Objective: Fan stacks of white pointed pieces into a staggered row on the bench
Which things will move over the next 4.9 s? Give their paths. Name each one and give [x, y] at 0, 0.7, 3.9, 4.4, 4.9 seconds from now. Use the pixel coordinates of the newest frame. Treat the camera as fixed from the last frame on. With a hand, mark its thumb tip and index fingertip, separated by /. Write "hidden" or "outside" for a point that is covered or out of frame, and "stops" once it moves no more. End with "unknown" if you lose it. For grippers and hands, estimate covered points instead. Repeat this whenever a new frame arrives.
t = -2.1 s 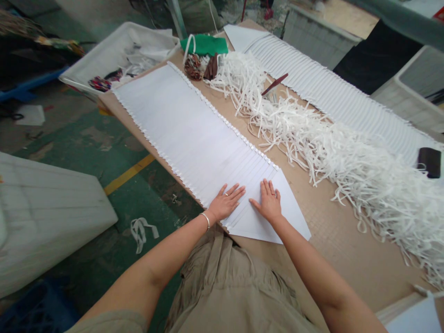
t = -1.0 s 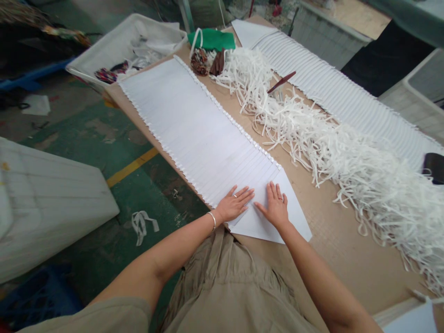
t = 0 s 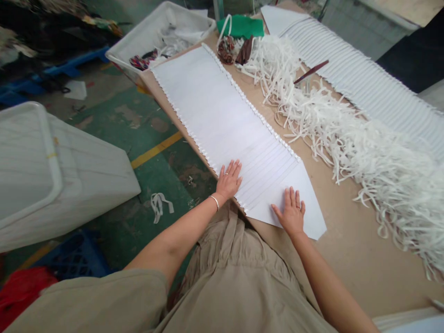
stack of white pointed pieces: [420, 326] [420, 326] outside outside outside
left hand: [241, 180]/[243, 166] [262, 207]/[273, 196] [363, 303]/[353, 290] [338, 319]/[325, 303] [351, 332]/[332, 304]
right hand: [276, 206]/[288, 191] [290, 223]/[305, 211] [417, 291]/[393, 271] [390, 271]/[376, 257] [398, 285]/[380, 270]

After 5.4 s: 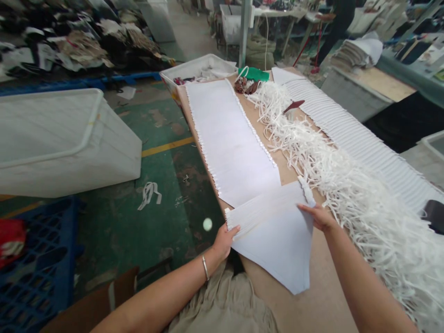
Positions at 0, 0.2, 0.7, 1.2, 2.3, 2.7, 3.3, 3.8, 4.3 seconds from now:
stack of white pointed pieces: [276, 232] [265, 213] [259, 209] [261, 209] [263, 211] [268, 209] [269, 212] [273, 217] [276, 221]
left hand: [242, 227]/[240, 219] [233, 212]/[234, 208] [226, 194]/[225, 198] [226, 195]/[226, 199] [226, 190]/[225, 193] [246, 183]/[255, 180] [245, 184]/[255, 180] [244, 186]/[255, 183] [245, 186]/[256, 184]
right hand: [298, 207]/[296, 202] [286, 191]/[285, 188] [276, 169]/[278, 173] [276, 170]/[278, 171] [271, 219]/[278, 204] [250, 190]/[257, 180] [260, 206]/[265, 194] [251, 203]/[257, 191] [257, 204]/[266, 192]

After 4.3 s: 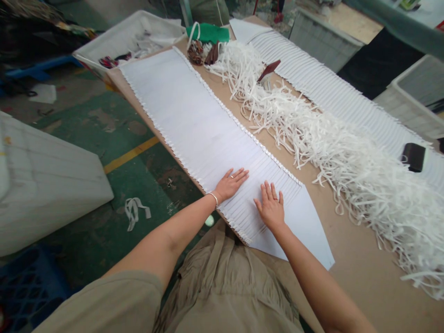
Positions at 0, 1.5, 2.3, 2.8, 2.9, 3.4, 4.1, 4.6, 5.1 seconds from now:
stack of white pointed pieces: [281, 213] [286, 217] [289, 218] [294, 221] [295, 222] [297, 223] [301, 225] [303, 231] [310, 235]
left hand: [238, 183]/[249, 177] [258, 202]/[268, 193] [266, 209]/[277, 201] [276, 217]/[286, 209] [275, 217]/[286, 208] [276, 217]/[286, 208] [284, 232]/[295, 221] stops
right hand: [256, 200]/[262, 185] [264, 206]/[272, 192] [272, 214]/[282, 200] [280, 220]/[289, 204] [280, 220]/[290, 205] [285, 223]/[296, 208] unknown

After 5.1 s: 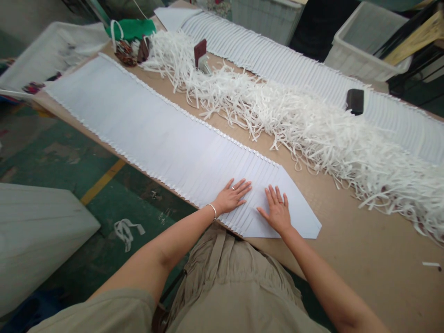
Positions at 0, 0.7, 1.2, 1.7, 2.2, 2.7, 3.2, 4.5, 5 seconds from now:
stack of white pointed pieces: [267, 196] [268, 198] [267, 196] [263, 195] [262, 198] [263, 199] [279, 196] stops
left hand: [245, 202]/[252, 189] [247, 208]/[253, 193] [211, 181]/[207, 167] [214, 182]/[210, 167] [233, 192]/[235, 177] [252, 204]/[257, 191] [267, 219]/[270, 205] outside outside
right hand: [260, 209]/[267, 191] [253, 211]/[259, 191] [239, 190]/[241, 173] [242, 191]/[244, 175] [275, 206]/[286, 194] [295, 241]/[311, 233] [341, 260]/[353, 248] outside outside

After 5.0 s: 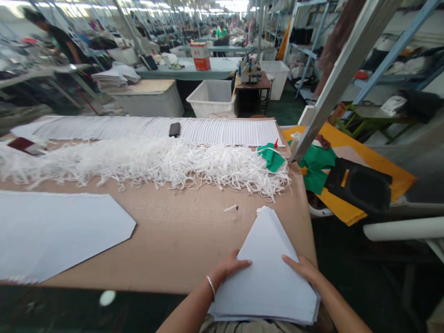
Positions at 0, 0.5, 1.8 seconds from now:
stack of white pointed pieces: [266, 275] [239, 249] [208, 273]
left hand: [252, 263]/[248, 256] [214, 263]/[212, 242] [192, 283]/[191, 248]
right hand: [285, 257]/[286, 256] [260, 258]/[269, 234] unknown

